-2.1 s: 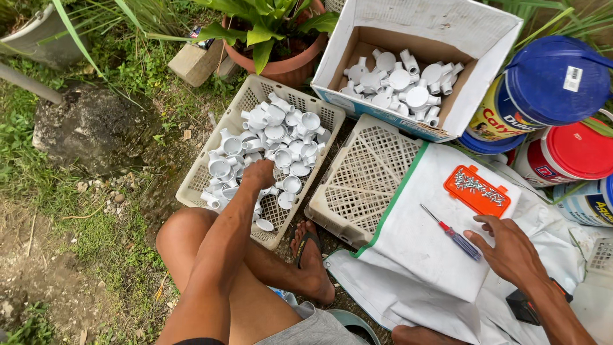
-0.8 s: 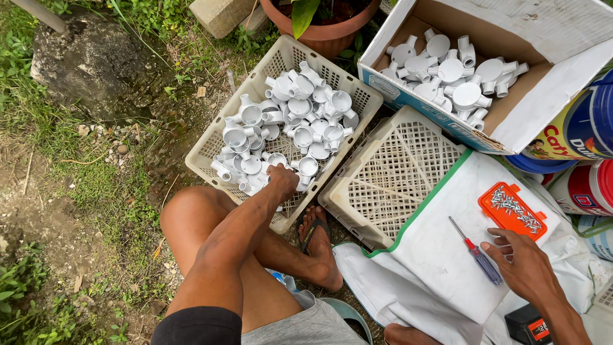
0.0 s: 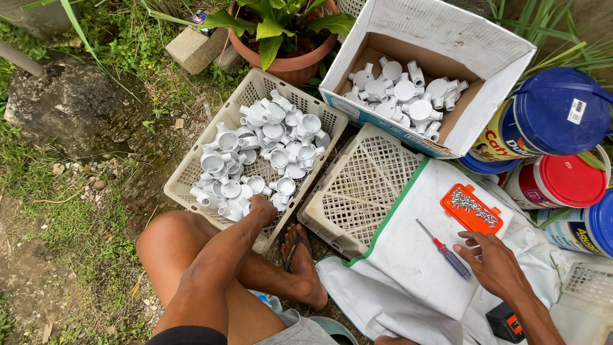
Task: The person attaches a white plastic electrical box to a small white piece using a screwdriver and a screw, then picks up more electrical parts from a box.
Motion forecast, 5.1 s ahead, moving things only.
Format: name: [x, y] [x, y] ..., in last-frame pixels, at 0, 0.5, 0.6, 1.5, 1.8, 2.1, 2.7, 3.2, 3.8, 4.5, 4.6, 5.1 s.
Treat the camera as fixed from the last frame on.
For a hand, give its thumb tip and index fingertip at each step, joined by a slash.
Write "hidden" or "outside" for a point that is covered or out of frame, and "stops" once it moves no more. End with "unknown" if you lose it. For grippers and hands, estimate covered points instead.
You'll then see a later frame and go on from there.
white plastic electrical junction box: hidden [358, 165] [398, 180] [489, 193] [494, 201] [509, 217] [512, 219] [511, 219] [512, 215] [519, 217] [518, 217] [513, 217]
round white plastic lid: hidden [384, 156] [431, 175] [587, 229] [591, 228] [554, 224] [552, 228] [551, 229] [547, 224] [552, 227] [551, 227] [545, 227]
left hand: [264, 222]/[262, 216] [369, 148]/[375, 152] [411, 162]/[419, 168] [480, 192]/[497, 174] [491, 202]/[489, 184] [510, 222]/[505, 203] [518, 225]/[513, 203] [524, 228]/[517, 203] [519, 218]/[512, 199] [523, 221]/[520, 201] [521, 221]/[518, 201] [522, 225]/[517, 199]
right hand: [457, 247]/[459, 236] [449, 221]/[446, 213] [465, 212]/[458, 202] [576, 229]/[566, 224] [573, 231]/[569, 220] [541, 229]/[551, 210] [534, 228]/[548, 209] [531, 229]/[542, 212] [500, 234]/[543, 210] [509, 229]/[553, 210] [508, 230]/[551, 210] [504, 230]/[541, 211]

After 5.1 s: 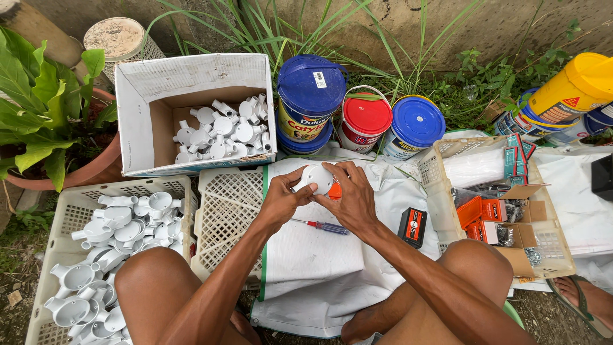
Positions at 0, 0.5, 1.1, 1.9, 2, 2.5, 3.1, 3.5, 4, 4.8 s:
white plastic electrical junction box: [315, 181] [313, 184] [315, 182] [314, 182] [314, 182] [310, 183] [305, 183] [286, 179] [288, 183] [293, 184]
round white plastic lid: [318, 179] [316, 182] [317, 180] [316, 180] [316, 180] [311, 180] [308, 181] [286, 178] [288, 182] [293, 183]
left hand: [320, 184]/[314, 166] [321, 186]/[313, 170] [323, 183]/[312, 169] [324, 183]/[311, 168] [322, 183]/[310, 168] [318, 187]/[307, 170] [313, 187]/[304, 172] [290, 181]/[280, 173] [291, 186]/[283, 178] [298, 187]/[289, 176]
right hand: [315, 194]/[324, 166] [313, 196]/[322, 166] [313, 194]/[324, 166] [315, 193]/[323, 165] [314, 193]/[322, 165] [309, 195]/[317, 166] [305, 197]/[311, 165] [329, 187]/[326, 184] [316, 188]/[316, 185] [319, 191]/[324, 190]

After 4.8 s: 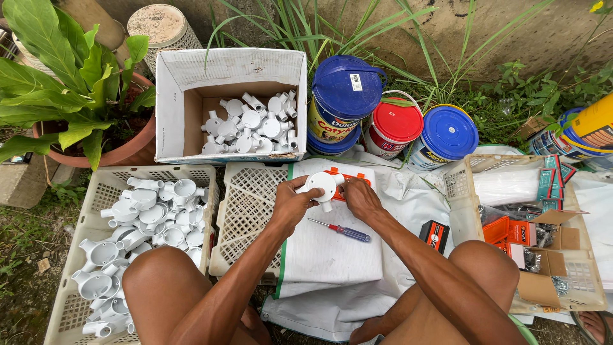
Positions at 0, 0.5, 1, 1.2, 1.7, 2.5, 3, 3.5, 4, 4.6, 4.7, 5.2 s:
white plastic electrical junction box: [322, 188] [319, 186] [326, 188] [326, 189] [326, 189] [322, 189] [322, 190] [323, 190] [324, 191] [324, 190] [322, 188] [306, 185]
round white plastic lid: [322, 186] [319, 184] [327, 186] [327, 188] [327, 187] [323, 187] [323, 189] [324, 189] [326, 190] [326, 189] [324, 187] [309, 184]
small metal screw: hidden hidden [339, 193] [339, 194] [339, 194] [335, 192] [333, 193] [335, 194] [334, 195] [333, 195] [332, 194] [317, 189]
left hand: [328, 191]/[318, 178] [324, 190]/[315, 178] [333, 192]/[323, 181] [333, 192]/[323, 181] [332, 192]/[323, 181] [329, 191]/[319, 181] [329, 192]/[319, 182] [331, 193]/[320, 182] [330, 193]/[319, 182] [331, 193]/[321, 182] [328, 191]/[317, 181] [312, 187]/[298, 176]
right hand: [343, 195]/[347, 194] [347, 191]/[348, 186] [340, 196]/[340, 195] [341, 197]/[340, 196] [342, 194]/[340, 193] [338, 195]/[336, 190] [337, 195]/[332, 192] [337, 195]/[335, 191] [335, 194]/[337, 192] [335, 194]/[337, 192] [336, 194]/[340, 185] [349, 233]/[346, 225]

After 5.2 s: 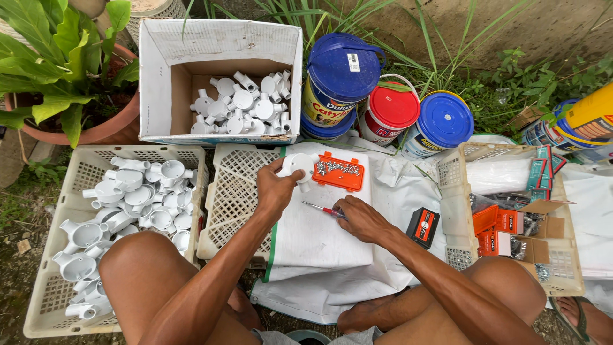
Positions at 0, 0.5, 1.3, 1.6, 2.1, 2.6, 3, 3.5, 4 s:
round white plastic lid: [302, 168] [304, 174] stops
screwdriver with blue and red handle: [333, 212] [349, 193] [347, 190] [346, 194] [344, 194] [340, 194] [344, 190] [340, 195] [347, 189]
left hand: [304, 171]/[290, 159] [304, 177]/[291, 164] [309, 182]/[297, 167] [310, 187]/[297, 170] [308, 184]/[295, 165] [303, 185]/[294, 167] [307, 182]/[296, 163] stops
right hand: [340, 218]/[338, 210] [352, 199]/[352, 191] [352, 197]/[348, 187] [346, 200]/[348, 190] [339, 210]/[343, 192] [335, 198]/[331, 191] [341, 204]/[343, 182] [334, 197]/[330, 190] [348, 190]/[339, 183]

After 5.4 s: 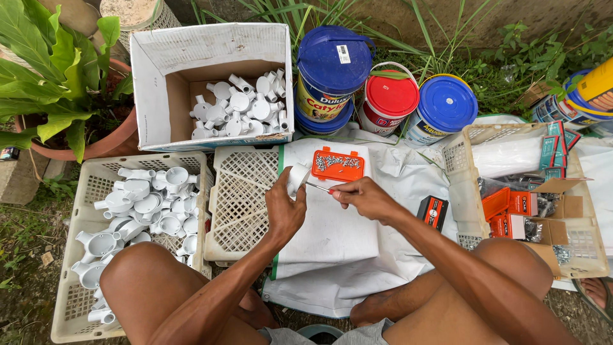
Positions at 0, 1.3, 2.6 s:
screwdriver with blue and red handle: [339, 195] [339, 180] [339, 185]
right hand: [334, 194]/[331, 190] [344, 185]/[330, 177] [337, 186]/[328, 181]

